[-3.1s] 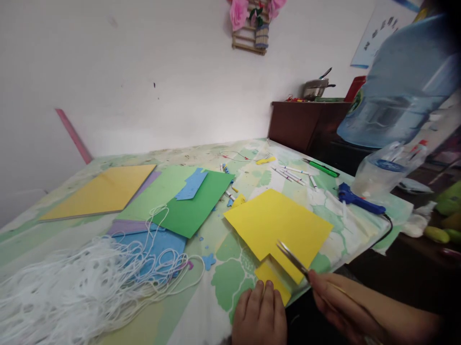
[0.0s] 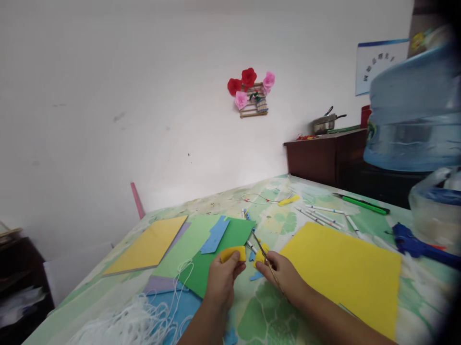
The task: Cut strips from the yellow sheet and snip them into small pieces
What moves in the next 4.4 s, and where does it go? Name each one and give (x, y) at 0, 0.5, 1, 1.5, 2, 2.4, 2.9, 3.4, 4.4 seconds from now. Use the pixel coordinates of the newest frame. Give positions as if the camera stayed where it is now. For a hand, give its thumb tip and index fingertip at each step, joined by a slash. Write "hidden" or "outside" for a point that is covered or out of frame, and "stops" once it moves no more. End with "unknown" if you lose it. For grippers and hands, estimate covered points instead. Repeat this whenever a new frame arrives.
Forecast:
small yellow strip: (233, 253) (246, 236) (249, 240) (250, 241) (250, 241) (250, 240) (248, 240) (244, 239) (252, 245)
left hand: (241, 250)/(236, 250) (253, 233)/(249, 234) (256, 240)/(249, 237) (259, 241)/(252, 238) (260, 241)/(253, 239) (259, 241)/(254, 238) (259, 240)/(252, 237) (256, 239)/(251, 237) (263, 244)/(256, 241)
right hand: (256, 263)/(266, 269) (254, 266)/(262, 271) (256, 263)/(262, 272) (257, 264)/(262, 272) (257, 266)/(263, 272) (257, 268)/(264, 273) (257, 265)/(262, 272) (256, 273)/(262, 276) (259, 264)/(262, 268)

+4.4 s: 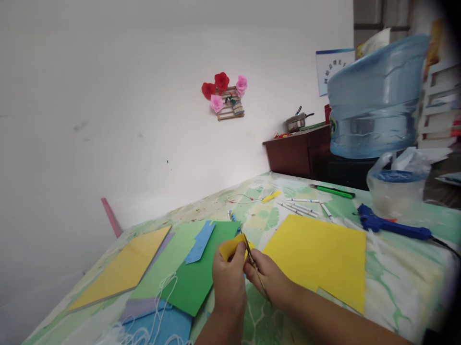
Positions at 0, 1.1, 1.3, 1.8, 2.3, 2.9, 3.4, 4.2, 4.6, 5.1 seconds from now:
right hand: (241, 264)/(245, 267) (242, 268)/(243, 267) (242, 268)/(242, 267) (241, 269)/(247, 271) (240, 270)/(250, 272) stops

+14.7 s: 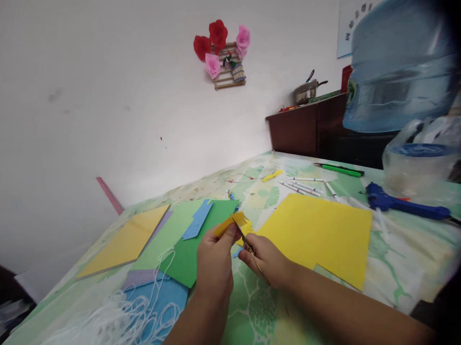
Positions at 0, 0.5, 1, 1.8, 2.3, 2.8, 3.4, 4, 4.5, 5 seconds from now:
left hand: (234, 222)/(236, 220) (234, 222)/(235, 221) (234, 224)/(236, 225) (235, 224)/(235, 228) (234, 225)/(235, 233) (236, 226)/(234, 232) (233, 224)/(234, 232) (231, 225)/(231, 230) (234, 230)/(236, 239) (232, 226)/(233, 236)

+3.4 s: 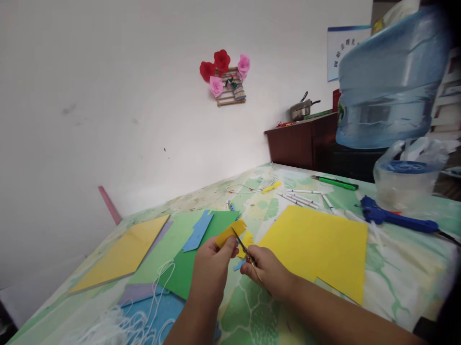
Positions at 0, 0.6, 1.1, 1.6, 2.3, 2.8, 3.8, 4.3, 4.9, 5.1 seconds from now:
left hand: (236, 236)/(236, 243) (234, 236)/(233, 242) (236, 241)/(238, 250) (235, 237)/(236, 247) (232, 238)/(235, 246) (234, 239)/(236, 251) (236, 240)/(237, 256) stops

